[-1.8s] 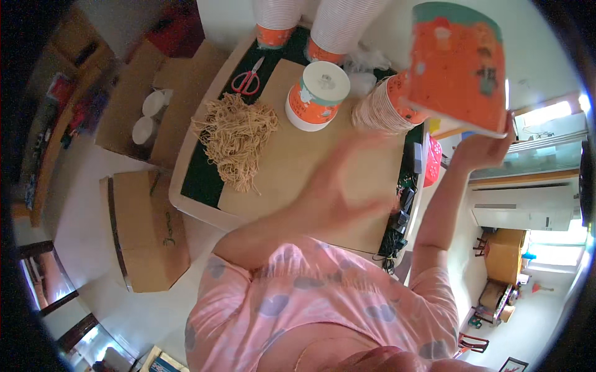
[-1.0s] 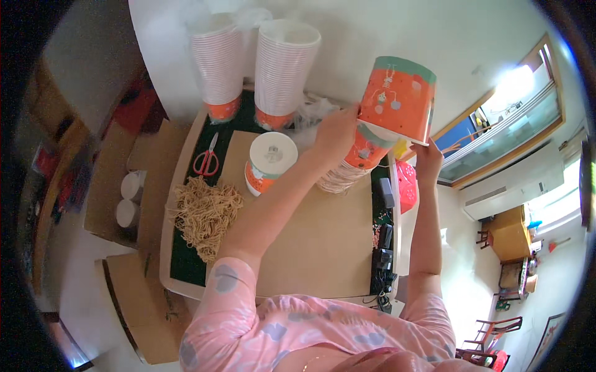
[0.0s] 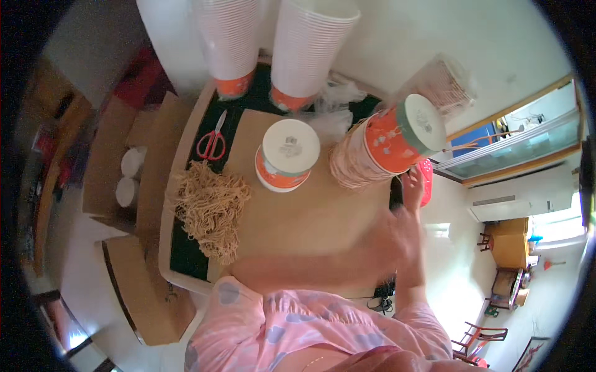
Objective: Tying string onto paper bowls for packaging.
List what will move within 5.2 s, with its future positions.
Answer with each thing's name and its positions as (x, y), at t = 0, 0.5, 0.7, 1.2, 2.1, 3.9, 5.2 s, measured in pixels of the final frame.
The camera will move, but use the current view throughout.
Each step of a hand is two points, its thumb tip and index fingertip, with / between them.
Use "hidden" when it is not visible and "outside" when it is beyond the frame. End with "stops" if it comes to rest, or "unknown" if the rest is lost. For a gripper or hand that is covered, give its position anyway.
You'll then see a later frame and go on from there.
orange paper bowl with green band: (288, 153) (288, 153) (295, 151) (304, 150) (297, 262) (286, 270) (286, 270)
orange paper bowl with green band: hidden hidden hidden hidden (296, 249) (368, 213) (363, 229)
left hand: (381, 229)/(389, 218) (393, 367)/(418, 356) outside (299, 278)/(301, 269) (311, 290)/(307, 287) (265, 272)/(265, 273) (285, 299)/(286, 294)
right hand: (404, 173)/(411, 165) (328, 189)/(331, 177) (314, 171)/(312, 161) (329, 162)/(329, 157) (325, 259)/(333, 254) (391, 236)/(396, 232) (364, 263)/(352, 265)

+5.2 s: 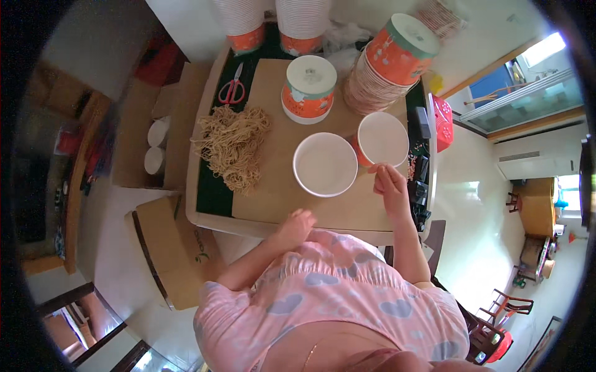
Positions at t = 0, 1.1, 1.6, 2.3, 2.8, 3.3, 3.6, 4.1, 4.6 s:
orange paper bowl with green band: (325, 165) (325, 165) (325, 165) (325, 165) (325, 165) (308, 169) (308, 169) (310, 170) (293, 156)
piece of twine: hidden (331, 200) (328, 210) (334, 196) (338, 192) (344, 196) (345, 197) (346, 199) (327, 201)
left hand: (310, 229)/(310, 225) (327, 202)/(322, 211) (331, 212)/(335, 203) (332, 192)/(328, 201) (335, 194)/(332, 194) (335, 181)/(333, 176) (335, 182)/(334, 177) (334, 181)/(334, 179) (317, 176)/(318, 169)
right hand: (380, 168)/(369, 172) (339, 207)/(337, 189) (333, 215)/(333, 183) (338, 199)/(340, 197) (342, 195)/(342, 194) (347, 179)/(346, 181) (345, 179)/(342, 180) (347, 180)/(343, 181) (339, 175)/(340, 174)

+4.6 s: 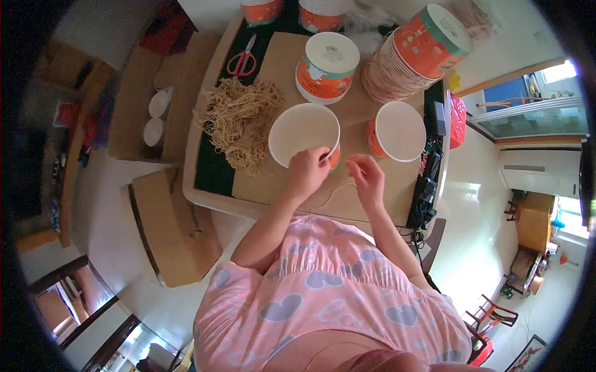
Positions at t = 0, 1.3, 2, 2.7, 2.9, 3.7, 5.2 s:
orange paper bowl with green band: (305, 138) (308, 145) (319, 159) (318, 159) stops
piece of twine: (335, 190) (330, 191) (330, 185) (320, 199) (321, 199) (320, 198) (316, 204)
left hand: (328, 161)/(330, 154) (335, 160)/(339, 156) (343, 162)/(345, 164) (342, 164)/(341, 159) (348, 166)/(347, 164) (345, 168)/(342, 168) (331, 179)/(335, 175)
right hand: (352, 163)/(352, 162) (345, 158)/(347, 156) (330, 194)/(328, 190) (346, 160)/(347, 159) (353, 153)/(352, 154) (355, 159)/(351, 151) (344, 167)/(344, 165)

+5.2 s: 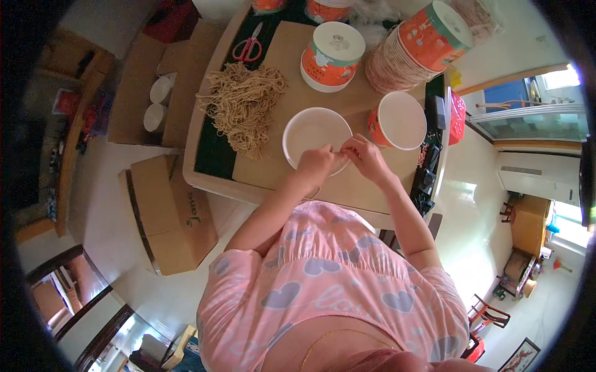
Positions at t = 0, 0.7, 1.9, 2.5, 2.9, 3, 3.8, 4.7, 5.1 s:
piece of twine: (318, 189) (319, 183) (319, 184) (320, 185) (316, 186) (315, 186) (314, 189) (337, 159) (346, 169)
left hand: (333, 164)/(336, 160) (338, 147)/(338, 156) (335, 151)/(338, 152) (334, 155)/(336, 152) (324, 153)/(324, 150) (324, 153)/(324, 151) (330, 159)/(330, 157) (333, 157)/(333, 156) (347, 180)/(344, 183)
right hand: (346, 153)/(346, 150) (344, 156)/(346, 154) (342, 158)/(344, 157) (341, 158)/(343, 156) (336, 161)/(339, 156) (336, 161)/(338, 156) (337, 159)/(337, 157) (342, 161)/(342, 158) (347, 170)/(347, 166)

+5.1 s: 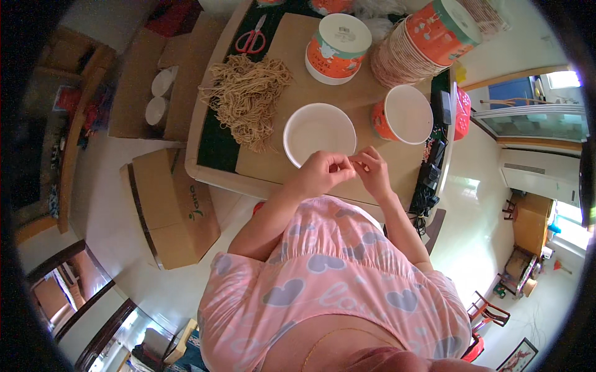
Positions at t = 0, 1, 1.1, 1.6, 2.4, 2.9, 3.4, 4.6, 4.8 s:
orange paper bowl with green band: (319, 137) (335, 124) (332, 122) (334, 119) (331, 125) (326, 118) (320, 122) (324, 127) (326, 125)
piece of twine: (351, 163) (322, 148) (320, 148) (325, 156) (352, 158) (342, 170) (332, 140) (346, 143) (345, 144)
left hand: (353, 174)/(349, 177) (315, 148)/(320, 149) (312, 147)/(317, 148) (311, 143)/(311, 142) (332, 161)/(328, 156) (338, 146)/(341, 137) (336, 141)/(336, 135) (348, 140)/(342, 139) (346, 144)/(343, 141)
right hand: (352, 164)/(352, 160) (345, 94)/(340, 85) (344, 101)/(339, 91) (337, 166)/(332, 165) (399, 143)/(399, 138) (366, 199)/(360, 187) (341, 150)/(341, 147) (352, 146)/(350, 145) (354, 145)/(352, 145)

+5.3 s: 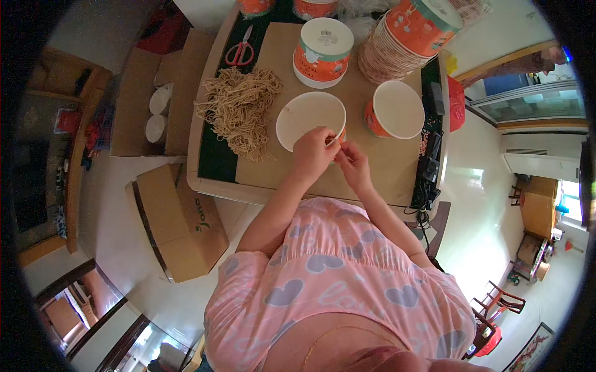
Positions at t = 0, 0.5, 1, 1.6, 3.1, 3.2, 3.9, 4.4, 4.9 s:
orange paper bowl with green band: (311, 125) (312, 126) (310, 126) (311, 126) (315, 127) (316, 128) (319, 132) stops
piece of twine: (333, 140) (333, 148) (328, 146) (300, 125) (304, 126) (305, 127) (315, 131) (338, 136) (349, 139)
left hand: (337, 142)/(332, 139) (334, 150)/(334, 141) (329, 149)/(330, 142) (330, 151)/(334, 143) (337, 153)/(342, 144) (338, 154)/(344, 146) (340, 150)/(341, 148) (336, 137)/(337, 133) (344, 149)/(343, 150)
right hand: (337, 151)/(334, 149) (344, 147)/(341, 145) (340, 150)/(339, 148) (339, 151)/(340, 150) (342, 152)/(346, 150) (344, 152)/(347, 151) (352, 157)/(353, 154) (344, 141)/(346, 139) (362, 130)/(359, 132)

